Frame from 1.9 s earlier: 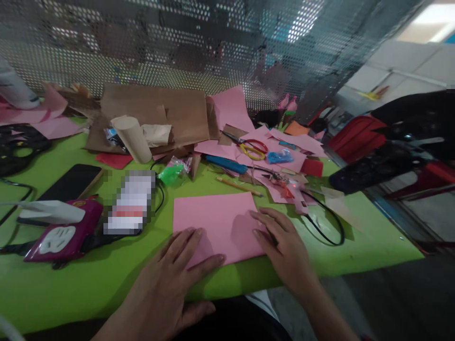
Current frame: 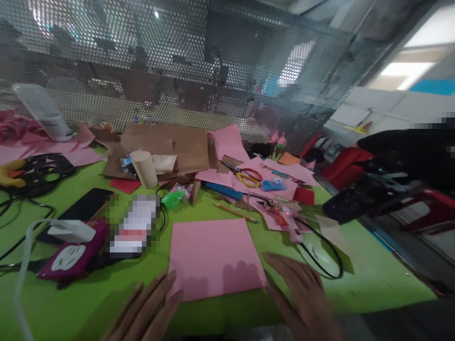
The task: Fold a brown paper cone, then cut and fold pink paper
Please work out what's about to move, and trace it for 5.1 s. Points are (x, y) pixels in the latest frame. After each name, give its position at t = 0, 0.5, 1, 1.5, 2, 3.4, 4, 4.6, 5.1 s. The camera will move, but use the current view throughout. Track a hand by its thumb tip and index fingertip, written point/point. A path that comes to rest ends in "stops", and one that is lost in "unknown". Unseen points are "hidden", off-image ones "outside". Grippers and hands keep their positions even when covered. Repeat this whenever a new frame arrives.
blue utility knife: (223, 190) (219, 187) (241, 189) (317, 269) (328, 316) (314, 321) (305, 324) (299, 319) (298, 324)
right hand: (270, 280)/(262, 257) (232, 194)/(228, 188) (255, 195)/(250, 185) (324, 280)/(313, 255) (339, 333)/(319, 301) (323, 338)/(303, 305) (315, 340)/(295, 308) (313, 335)/(295, 303) (309, 340)/(290, 308)

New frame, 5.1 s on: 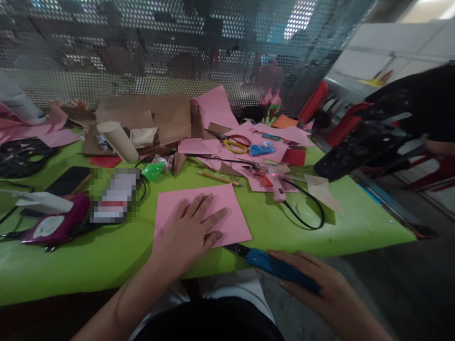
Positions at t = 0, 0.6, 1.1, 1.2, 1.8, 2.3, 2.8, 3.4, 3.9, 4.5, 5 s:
blue utility knife: (272, 265) (259, 264) (249, 277) (244, 276) (308, 253) (308, 257) (308, 259) stops
left hand: (218, 232)/(227, 210) (217, 227)/(225, 205) (210, 225)/(216, 204) (211, 224)/(217, 204) unknown
right hand: (282, 278)/(268, 254) (268, 275)/(256, 253) (262, 288)/(250, 263) (261, 289)/(247, 263) (318, 271)/(310, 245) (318, 273)/(308, 248) (319, 275)/(309, 250) (319, 274)/(309, 249) (321, 274)/(311, 249) stops

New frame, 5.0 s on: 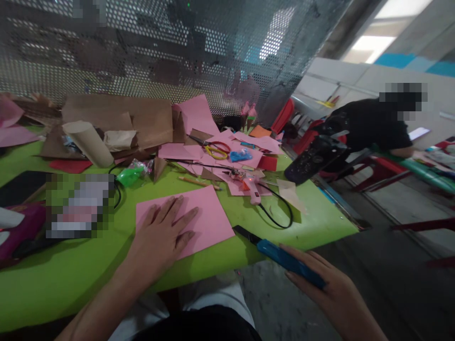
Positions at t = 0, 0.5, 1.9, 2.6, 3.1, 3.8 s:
blue utility knife: (281, 256) (281, 257) (276, 269) (252, 266) (232, 269) (223, 274)
left hand: (189, 230)/(197, 209) (189, 230)/(197, 209) (189, 230)/(198, 209) (189, 228)/(197, 209) (180, 227)/(190, 205) unknown
right hand: (289, 269)/(281, 248) (289, 270)/(281, 247) (288, 284)/(276, 258) (262, 279)/(251, 257) (237, 281)/(229, 258) (229, 287)/(220, 264)

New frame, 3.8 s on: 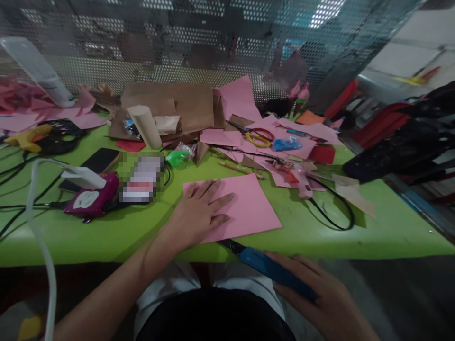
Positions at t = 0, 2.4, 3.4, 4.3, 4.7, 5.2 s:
blue utility knife: (266, 266) (236, 178) (235, 139) hidden hidden hidden
pink paper sheet: hidden (244, 197) (227, 211) (232, 137) (265, 123) (256, 213)
right hand: (276, 280)/(265, 256) (163, 172)/(147, 177) (251, 141)/(242, 129) (255, 138)/(255, 144) (289, 118)/(279, 131) (274, 206)/(261, 191)

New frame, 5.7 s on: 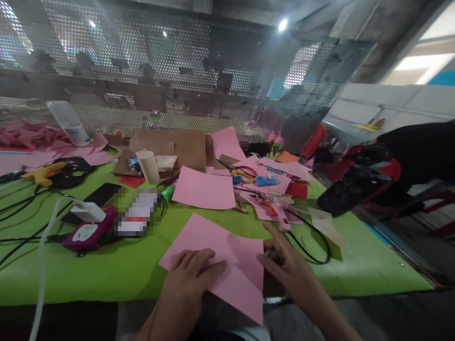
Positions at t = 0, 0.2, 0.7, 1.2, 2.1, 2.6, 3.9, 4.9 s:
pink paper sheet: (217, 263) (215, 264) (208, 246) (210, 244) (213, 241) (212, 242) (212, 243) (202, 245)
left hand: (196, 274)/(226, 263) (190, 293)/(220, 270) (202, 262)/(198, 276) (203, 250)/(198, 258) (203, 245)/(200, 250) (205, 247)/(196, 254) (201, 248)/(206, 235) (221, 294)/(233, 261)
right hand: (259, 253)/(257, 227) (273, 269)/(254, 254) (255, 260)/(253, 266) (252, 255)/(250, 251) (255, 252)/(250, 248) (258, 255)/(254, 248) (272, 271)/(257, 258) (255, 283)/(244, 257)

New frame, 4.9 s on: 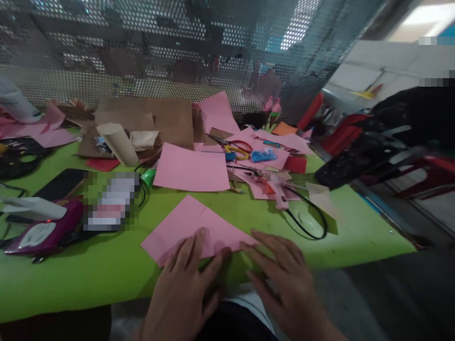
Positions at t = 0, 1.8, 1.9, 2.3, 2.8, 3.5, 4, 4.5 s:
pink paper sheet: (193, 233) (169, 255) (169, 235) (194, 208) (205, 191) (211, 198) (215, 197) (206, 187)
left hand: (216, 280)/(228, 248) (163, 257)/(173, 254) (163, 240)/(173, 234) (184, 200)/(193, 201) (182, 176)/(185, 181) (176, 184)/(181, 182) (181, 191)/(188, 177) (178, 185)/(188, 171)

